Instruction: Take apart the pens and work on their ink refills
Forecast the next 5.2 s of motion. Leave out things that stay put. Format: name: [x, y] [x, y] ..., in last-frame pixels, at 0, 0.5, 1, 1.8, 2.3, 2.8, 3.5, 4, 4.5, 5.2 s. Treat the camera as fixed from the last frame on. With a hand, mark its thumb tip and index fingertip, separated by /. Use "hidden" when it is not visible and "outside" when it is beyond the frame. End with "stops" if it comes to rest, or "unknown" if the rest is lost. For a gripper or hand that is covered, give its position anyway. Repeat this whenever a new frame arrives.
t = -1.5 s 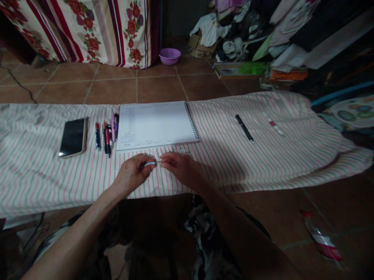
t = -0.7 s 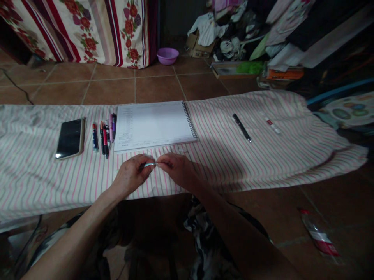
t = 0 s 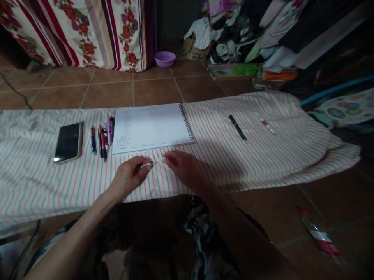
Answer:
silver pen tip cone: [181, 153] [183, 153] [181, 151] [169, 156] [170, 161] stops
right hand: [165, 160]/[164, 158] [181, 155]/[178, 150] [180, 155]/[178, 154] [168, 159]/[166, 158] [158, 163]/[160, 160] [159, 164]/[158, 164] [162, 161]/[161, 163] [161, 163]/[159, 164] [160, 162]/[159, 159] [160, 163]/[158, 162]

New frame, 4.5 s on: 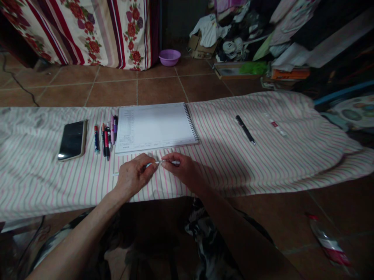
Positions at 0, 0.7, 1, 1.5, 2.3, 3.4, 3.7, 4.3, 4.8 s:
silver pen tip cone: [175, 163] [174, 162] [174, 163] [175, 161] [176, 161] [176, 162] [175, 160] [173, 157] [171, 154]
right hand: [163, 163]/[162, 160] [163, 164]/[161, 162] [164, 162]/[162, 162] [165, 161]/[163, 162] [165, 160]/[162, 159] [165, 160]/[163, 161] [168, 157]/[167, 155] [174, 155]/[173, 153] [174, 153]/[172, 153]

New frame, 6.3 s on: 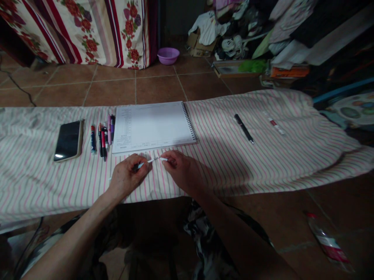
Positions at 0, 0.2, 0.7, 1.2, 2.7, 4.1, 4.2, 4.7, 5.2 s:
pastel blue-green pen: [140, 166] [140, 166] [140, 166] [140, 166] [142, 167] [150, 164] stops
silver pen tip cone: [164, 159] [163, 159] [169, 153] [171, 151] [164, 156] [161, 160] stops
left hand: [147, 165]/[147, 165] [148, 165]/[147, 165] [147, 165]/[147, 166] [147, 165]/[147, 166] [150, 167]/[149, 167] [155, 166]/[158, 162] stops
right hand: [166, 162]/[163, 158] [166, 163]/[163, 160] [169, 155]/[166, 151] [170, 153]/[173, 150] [164, 159]/[165, 156] [160, 162]/[161, 160] stops

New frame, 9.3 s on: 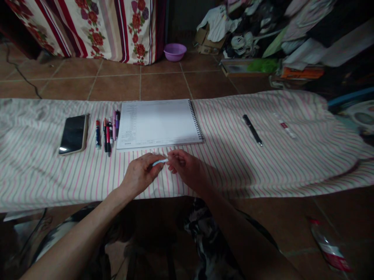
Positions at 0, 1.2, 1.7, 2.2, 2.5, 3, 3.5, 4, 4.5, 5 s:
pastel blue-green pen: [156, 163] [160, 160] [152, 162] [154, 165] [154, 168] [154, 169] [150, 153] [147, 160] stops
left hand: [163, 165]/[166, 159] [155, 161]/[157, 156] [144, 165]/[150, 161] [148, 168]/[155, 165] [150, 171]/[156, 168] [151, 172]/[157, 170] [157, 168]/[159, 170] [156, 160]/[159, 161] [157, 160]/[158, 159] [154, 159]/[157, 157]
right hand: [169, 158]/[168, 157] [170, 158]/[169, 156] [171, 156]/[170, 155] [170, 159]/[169, 157] [167, 165]/[164, 163] [166, 170]/[160, 165] [170, 156]/[166, 154] [166, 161]/[161, 158] [168, 162]/[160, 155] [168, 159]/[168, 157]

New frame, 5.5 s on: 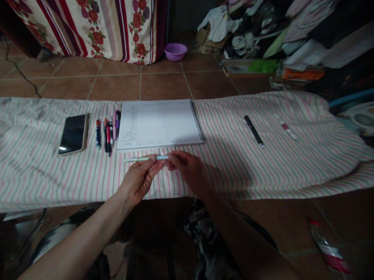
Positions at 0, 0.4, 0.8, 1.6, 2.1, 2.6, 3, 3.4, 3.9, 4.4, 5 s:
pastel blue-green pen: [148, 158] [148, 158] [148, 158] [148, 158] [148, 158] [148, 158] [152, 158] [157, 155] [154, 160] stops
left hand: [155, 158]/[156, 157] [154, 158]/[156, 157] [154, 159]/[157, 158] [153, 159]/[156, 157] [154, 159]/[157, 157] [153, 159]/[156, 157] [157, 158]/[160, 160] [162, 166]/[165, 173] [148, 166]/[152, 156] [146, 166]/[150, 158] [145, 166]/[149, 159]

